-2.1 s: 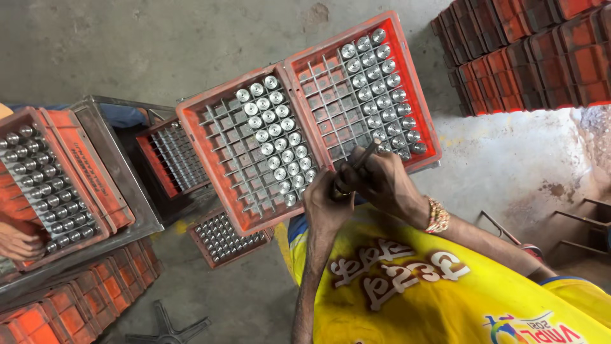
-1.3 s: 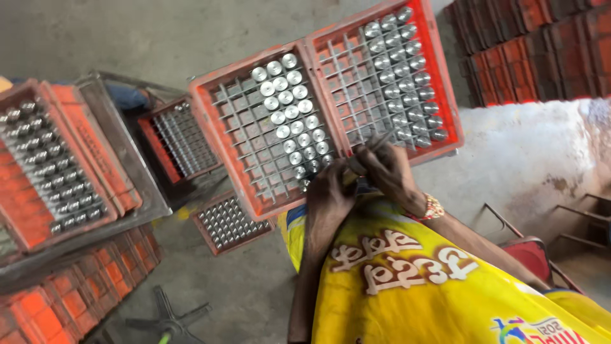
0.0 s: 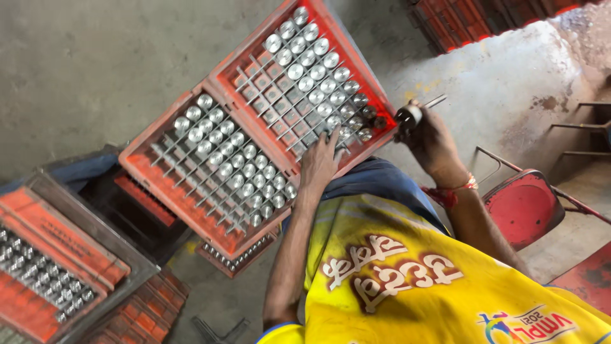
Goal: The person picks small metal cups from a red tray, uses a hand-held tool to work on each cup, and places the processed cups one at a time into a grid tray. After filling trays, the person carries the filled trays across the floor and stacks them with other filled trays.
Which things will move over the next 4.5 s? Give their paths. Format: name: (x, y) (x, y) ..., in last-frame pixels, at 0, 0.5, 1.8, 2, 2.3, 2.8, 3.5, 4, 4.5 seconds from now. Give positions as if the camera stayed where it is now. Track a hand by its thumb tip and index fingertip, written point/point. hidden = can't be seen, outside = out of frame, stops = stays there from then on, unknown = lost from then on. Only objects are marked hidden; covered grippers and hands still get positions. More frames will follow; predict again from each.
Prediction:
metal hand tool with round head and rod handle: (411, 116) (395, 130) (407, 78) (401, 104) (408, 122) (412, 121) (302, 198) (426, 66) (409, 119)
small metal cup: (342, 134) (324, 161) (248, 217) (250, 211) stops
small metal cup: (333, 122) (333, 122) (333, 122) (333, 122) (337, 121) (316, 148) (301, 208) (243, 209) (237, 202)
left hand: (342, 151)/(335, 128) (327, 170)/(311, 155) (257, 215)/(239, 212) (259, 202)/(250, 201) (339, 143)/(331, 118) (321, 155)/(306, 140) (327, 203)/(321, 193) (251, 209)/(233, 209) (281, 166)/(273, 158)
right hand: (425, 107)/(410, 105) (404, 115)/(390, 120) (414, 60)/(411, 74) (412, 86)/(400, 98) (417, 111)/(410, 118) (425, 112)/(413, 114) (297, 207)/(304, 203) (442, 51)/(426, 68) (421, 106)/(408, 115)

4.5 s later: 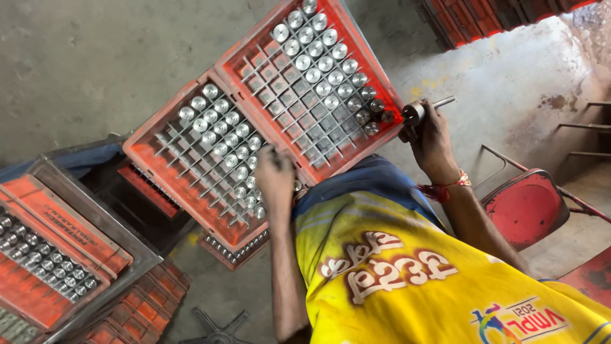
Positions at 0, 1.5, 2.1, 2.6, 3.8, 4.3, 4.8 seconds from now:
metal hand tool with round head and rod handle: (415, 113) (306, 183) (411, 96) (410, 118) (308, 192) (320, 181) (380, 146)
small metal cup: (331, 101) (305, 204) (226, 185) stops
small metal cup: (323, 89) (323, 89) (323, 89) (318, 88) (311, 209) (312, 193) (220, 181)
left hand: (284, 157)/(277, 149) (330, 207)/(334, 195) (233, 185)/(218, 180) (323, 98)/(320, 78) (336, 217)/(335, 196) (335, 200)/(327, 183) (231, 181)/(217, 177)
right hand: (428, 100)/(415, 109) (305, 191)/(310, 186) (427, 71)/(414, 88) (412, 108)/(407, 118) (302, 209)/(307, 196) (323, 175)/(321, 174) (545, 54)/(520, 67)

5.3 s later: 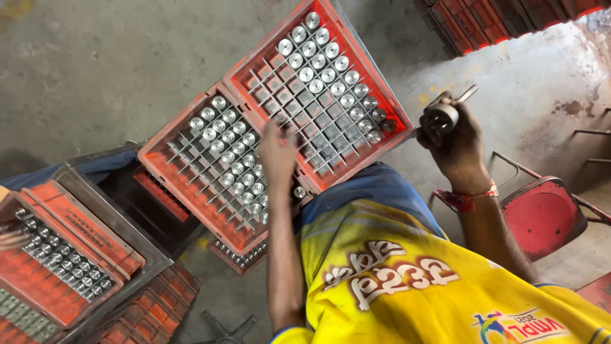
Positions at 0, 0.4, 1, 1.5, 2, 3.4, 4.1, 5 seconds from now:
metal hand tool with round head and rod handle: (442, 118) (443, 122) (361, 146) (310, 197) (335, 179) (281, 215) (323, 181) (419, 129)
small metal cup: (316, 86) (314, 85) (312, 198) (303, 214) (299, 215) (260, 228) (266, 214) (224, 147)
left hand: (292, 135)/(279, 124) (319, 94)/(313, 75) (331, 181)/(316, 183) (320, 191)/(304, 200) (323, 199)/(300, 203) (275, 205)/(268, 214) (272, 200)/(261, 199) (241, 139)/(231, 134)
right hand: (453, 101)/(444, 106) (455, 106)/(443, 109) (359, 139)/(355, 143) (302, 205)/(313, 199) (330, 173)/(332, 175) (274, 208)/(289, 214) (328, 165)/(324, 163) (431, 119)/(417, 127)

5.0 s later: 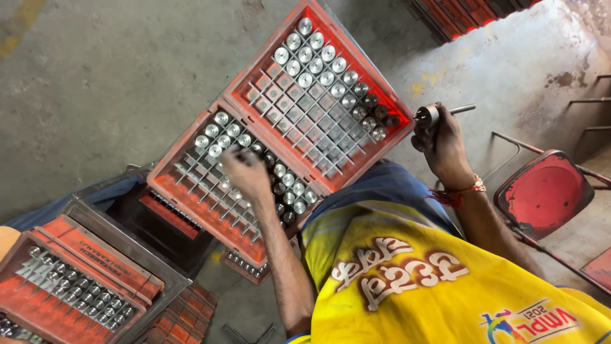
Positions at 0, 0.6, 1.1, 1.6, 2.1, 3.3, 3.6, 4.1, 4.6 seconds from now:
metal hand tool with round head and rod handle: (429, 117) (415, 100) (351, 157) (307, 206) (451, 66) (418, 129) (351, 165) (309, 203) (321, 197)
small metal cup: (232, 161) (229, 172) (226, 182) stops
small metal cup: (305, 80) (304, 84) (311, 211) (297, 233) (217, 174) stops
small metal cup: (292, 68) (292, 68) (292, 68) (292, 68) (292, 68) (263, 157) (313, 205) (316, 218) (317, 221)
left hand: (247, 150)/(237, 146) (303, 101)/(291, 84) (328, 191)/(321, 200) (317, 208)/(310, 207) (225, 168)/(208, 172) (287, 164)/(282, 153) (335, 203)/(334, 195) (344, 217)/(334, 221) (338, 226)/(338, 210)
right hand: (439, 105)/(426, 115) (424, 87)/(415, 90) (347, 151)/(341, 157) (300, 214)/(309, 214) (466, 47)/(459, 62) (421, 114)/(415, 123) (347, 164)/(340, 163) (300, 202)/(311, 202) (319, 202)/(319, 200)

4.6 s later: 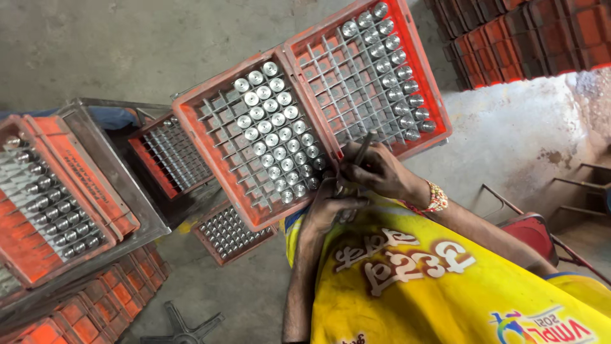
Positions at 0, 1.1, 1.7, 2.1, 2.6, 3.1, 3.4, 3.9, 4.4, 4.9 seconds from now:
metal hand tool with round head and rod handle: (354, 168) (470, 145) (469, 150) (380, 143) (337, 172) (347, 177) (354, 160) (586, 89) (473, 138) (482, 139)
small metal cup: (346, 188) hidden hidden (236, 107) stops
small metal cup: (349, 29) (347, 32) (341, 58) (330, 183) (329, 188) (341, 189) (341, 172) (226, 100) (228, 94) (228, 94)
left hand: (361, 202)/(363, 188) (325, 60)/(332, 33) (309, 81)/(309, 53) (346, 173)/(339, 183) (350, 182)/(344, 174) (360, 192)/(356, 185) (365, 178)/(354, 167) (238, 102)/(222, 99) (227, 102)/(219, 103) (390, 143)/(399, 129)
right hand: (351, 172)/(350, 172) (478, 133)/(475, 141) (477, 140)/(468, 144) (369, 145)/(365, 147) (332, 166)/(339, 172) (339, 183)/(345, 182) (357, 145)/(360, 148) outside/(583, 90) (485, 128)/(479, 130) (495, 130)/(487, 132)

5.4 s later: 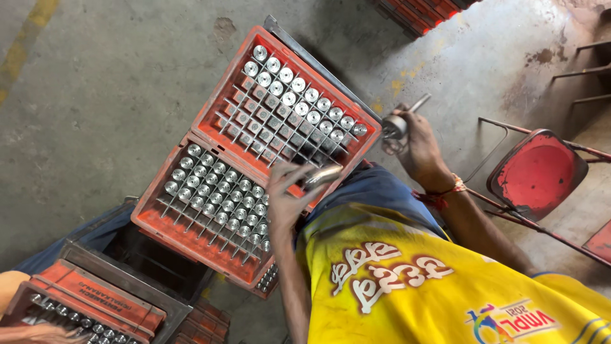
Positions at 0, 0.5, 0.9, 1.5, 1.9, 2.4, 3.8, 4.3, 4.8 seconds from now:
metal hand tool with round head and rod handle: (395, 126) (298, 197) (279, 223) (292, 181) (481, 2) (416, 110) (340, 177) (304, 227) (356, 123)
small metal cup: (323, 176) (286, 224) (288, 231) (280, 200) (179, 214) (167, 202) (159, 202) stops
small metal cup: (337, 136) (337, 136) (337, 136) (337, 136) (337, 136) (337, 136) (309, 217) (309, 234) (226, 229)
left hand: (323, 187)/(313, 168) (301, 211)/(298, 209) (311, 224)/(301, 217) (299, 196)/(286, 175) (189, 202)/(177, 212) (174, 189)/(172, 191) (323, 199)/(316, 210) (337, 235)/(333, 220) (241, 212)/(235, 217)
right hand: (402, 112)/(394, 117) (292, 198)/(295, 199) (271, 230)/(284, 226) (297, 160)/(301, 167) outside/(488, 17) (429, 88)/(427, 100) (334, 171)/(325, 173) (296, 231)/(301, 224) (352, 119)/(350, 122)

